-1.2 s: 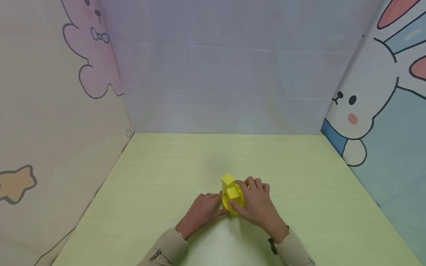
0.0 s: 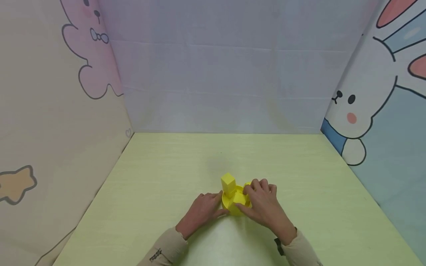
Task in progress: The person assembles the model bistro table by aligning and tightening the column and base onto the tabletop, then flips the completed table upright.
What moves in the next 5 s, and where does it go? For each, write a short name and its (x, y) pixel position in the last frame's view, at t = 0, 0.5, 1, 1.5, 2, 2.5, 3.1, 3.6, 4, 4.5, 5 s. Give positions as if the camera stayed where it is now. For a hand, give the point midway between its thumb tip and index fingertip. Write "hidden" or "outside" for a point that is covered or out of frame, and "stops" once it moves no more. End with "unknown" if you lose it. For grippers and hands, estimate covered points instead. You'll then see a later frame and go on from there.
right hand: (240, 203) (238, 204) (233, 206) (233, 206) (231, 204) (236, 201) (255, 205) (246, 205) stops

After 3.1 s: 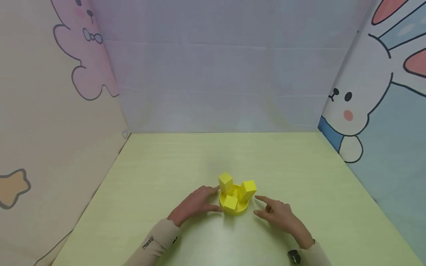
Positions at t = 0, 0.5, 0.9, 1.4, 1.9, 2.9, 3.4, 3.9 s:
yellow square table leg: (230, 205) (230, 204) (231, 204) (231, 205) (233, 203) (234, 175) hidden hidden
right hand: (253, 204) (245, 205) (244, 206) (244, 208) (242, 205) (248, 196) (248, 200) unknown

